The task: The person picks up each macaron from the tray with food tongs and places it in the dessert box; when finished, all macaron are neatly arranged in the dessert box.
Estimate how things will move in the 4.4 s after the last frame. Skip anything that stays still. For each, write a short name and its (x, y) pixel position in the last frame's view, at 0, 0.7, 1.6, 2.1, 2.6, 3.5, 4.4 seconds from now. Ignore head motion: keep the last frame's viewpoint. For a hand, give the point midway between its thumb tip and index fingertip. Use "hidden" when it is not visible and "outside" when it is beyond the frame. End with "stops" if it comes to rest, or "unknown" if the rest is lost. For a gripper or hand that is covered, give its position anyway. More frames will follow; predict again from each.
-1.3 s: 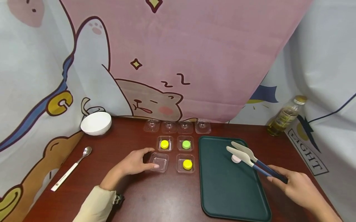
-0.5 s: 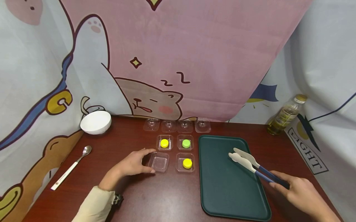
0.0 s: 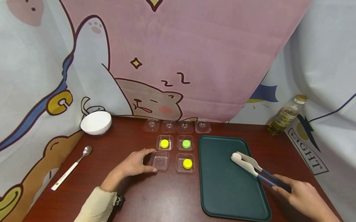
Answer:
blue food tongs with cream tips: (272, 181) (272, 180) (268, 171) (259, 165) (250, 161) (227, 153) (215, 158)
pale pink macaron: (236, 157) (237, 158) (233, 147) (223, 143) (215, 141) (191, 138) (178, 146)
left hand: (159, 161) (160, 160) (160, 160) (161, 160) (161, 160) (160, 161) (168, 162)
right hand: (276, 182) (276, 182) (272, 172) (263, 166) (255, 162) (232, 156) (219, 160)

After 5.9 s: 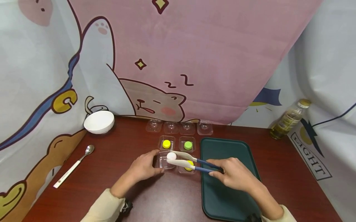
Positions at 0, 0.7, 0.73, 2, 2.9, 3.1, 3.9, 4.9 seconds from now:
blue food tongs with cream tips: (208, 167) (203, 168) (203, 168) (201, 168) (201, 168) (201, 168) (204, 168) (237, 156)
pale pink macaron: (171, 157) (168, 162) stops
right hand: (211, 169) (206, 170) (206, 170) (203, 169) (204, 170) (203, 170) (207, 170) (242, 157)

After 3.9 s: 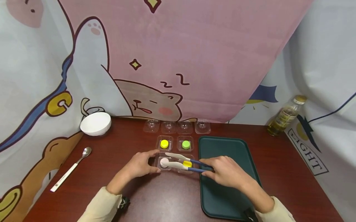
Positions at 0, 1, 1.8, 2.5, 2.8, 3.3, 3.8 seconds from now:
blue food tongs with cream tips: (201, 167) (235, 154) (268, 156) (275, 160) (274, 160) (269, 158) (267, 162)
right hand: (205, 169) (239, 155) (272, 156) (282, 160) (281, 161) (276, 158) (271, 162)

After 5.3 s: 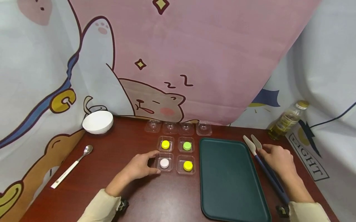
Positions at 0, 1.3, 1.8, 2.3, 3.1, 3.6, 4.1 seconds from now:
clear domed dessert box lid: (204, 129) (204, 129) (205, 130) (204, 130) (208, 129) (205, 130) (195, 130)
right hand: (265, 148) (219, 130) (216, 130) (215, 130) (219, 130) (217, 130) (208, 131)

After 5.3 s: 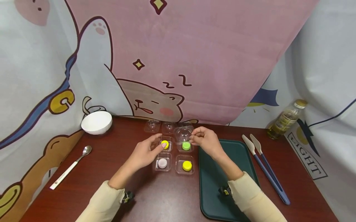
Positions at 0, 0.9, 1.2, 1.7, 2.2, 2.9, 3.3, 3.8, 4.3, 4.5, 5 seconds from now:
clear domed dessert box lid: (184, 134) (177, 140) (174, 142) (169, 144) (168, 145) (164, 152) (162, 159) (162, 161) stops
left hand: (168, 140) (175, 142) (173, 143) (169, 142) (168, 145) (164, 151) (162, 157) (161, 160) stops
right hand: (195, 137) (189, 139) (185, 139) (180, 144) (179, 146) (174, 154) (171, 159) (170, 162) stops

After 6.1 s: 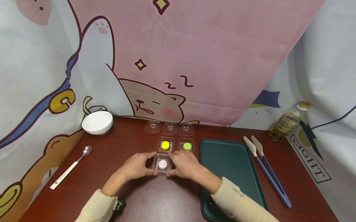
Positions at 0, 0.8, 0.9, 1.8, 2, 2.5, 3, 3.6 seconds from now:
left hand: (160, 163) (159, 142) (159, 142) (164, 143) stops
right hand: (171, 164) (184, 137) (189, 131) (199, 130) (197, 131) (196, 132) (198, 130) (201, 128)

